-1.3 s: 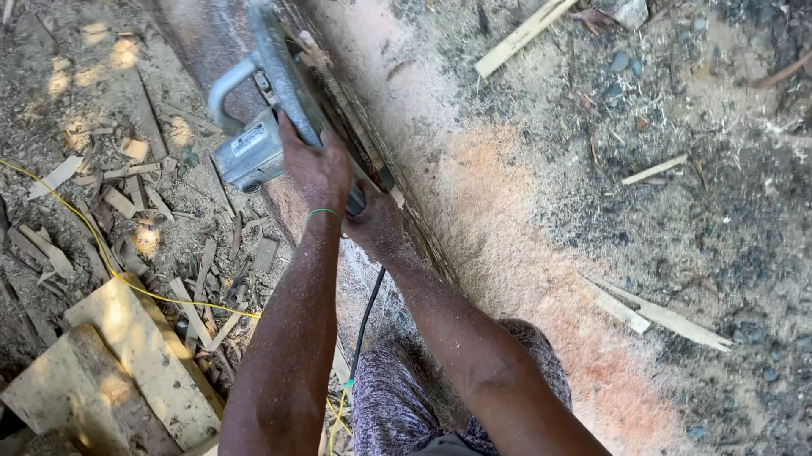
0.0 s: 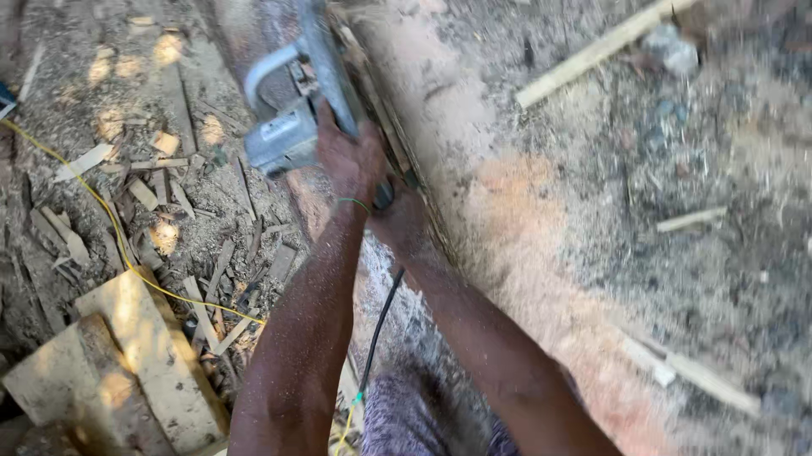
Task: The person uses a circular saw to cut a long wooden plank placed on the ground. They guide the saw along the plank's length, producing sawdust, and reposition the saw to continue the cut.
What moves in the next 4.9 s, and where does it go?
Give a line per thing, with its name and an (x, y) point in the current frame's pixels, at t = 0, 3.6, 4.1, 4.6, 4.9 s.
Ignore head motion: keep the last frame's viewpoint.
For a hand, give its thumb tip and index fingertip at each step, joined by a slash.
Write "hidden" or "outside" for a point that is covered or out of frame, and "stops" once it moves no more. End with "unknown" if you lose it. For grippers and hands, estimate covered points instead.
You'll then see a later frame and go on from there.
grey circular saw: (317, 104) hidden hidden (273, 68) (289, 38)

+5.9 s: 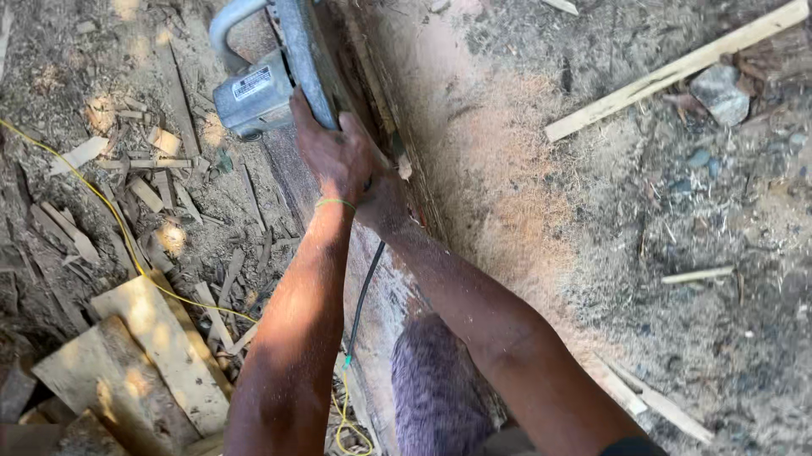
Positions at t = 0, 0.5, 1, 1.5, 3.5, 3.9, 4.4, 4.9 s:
grey circular saw: (289, 76) (288, 70) (282, 76) (264, 43) (247, 44) (255, 36) (253, 44) (251, 52)
left hand: (339, 117)/(293, 85) (342, 123)/(295, 94) (347, 117)/(293, 90) (322, 74)/(270, 45) (300, 37)/(274, 27) (310, 39)/(286, 31) unknown
right hand: (328, 182)/(352, 160) (330, 188)/(354, 143) (337, 184)/(362, 146) (331, 152)/(356, 118) (317, 127)/(331, 105) (343, 103)/(357, 82) unknown

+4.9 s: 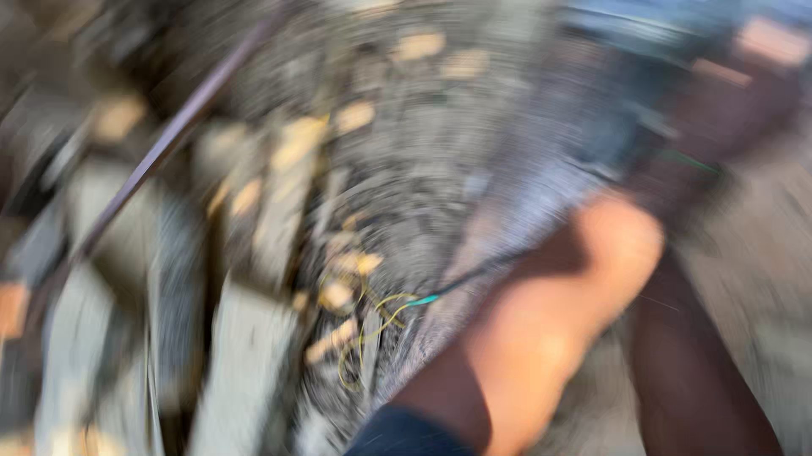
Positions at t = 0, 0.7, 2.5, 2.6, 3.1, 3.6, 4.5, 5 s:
grey circular saw: (634, 57) outside outside outside outside outside outside outside
left hand: outside/(779, 23) (798, 25)/outside unknown
right hand: (599, 134)/(632, 126) (683, 109)/(771, 88) (672, 78)/(739, 65) (683, 71)/(756, 57) (670, 75)/(720, 71) (666, 76)/(689, 91) (694, 48)/(717, 61) (722, 19)/(775, 9)

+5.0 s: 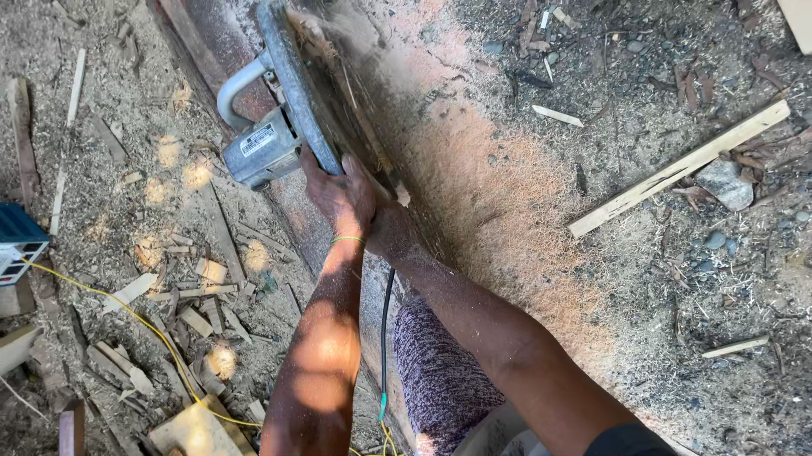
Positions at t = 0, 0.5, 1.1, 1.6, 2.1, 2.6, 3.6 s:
grey circular saw: (289, 120) (291, 112) (287, 109) (279, 94) (275, 91) (271, 88) (264, 76)
left hand: (345, 157)/(309, 137) (342, 156)/(303, 134) (339, 148)/(301, 124) (335, 135)/(295, 112) (331, 131)/(288, 110) (323, 124)/(284, 105) (318, 114)/(278, 96)
right hand: (346, 219)/(361, 192) (344, 217)/(358, 193) (346, 212)/(358, 191) (342, 202)/(352, 183) (337, 197)/(347, 180) (347, 195)/(356, 181) (332, 193)/(347, 166)

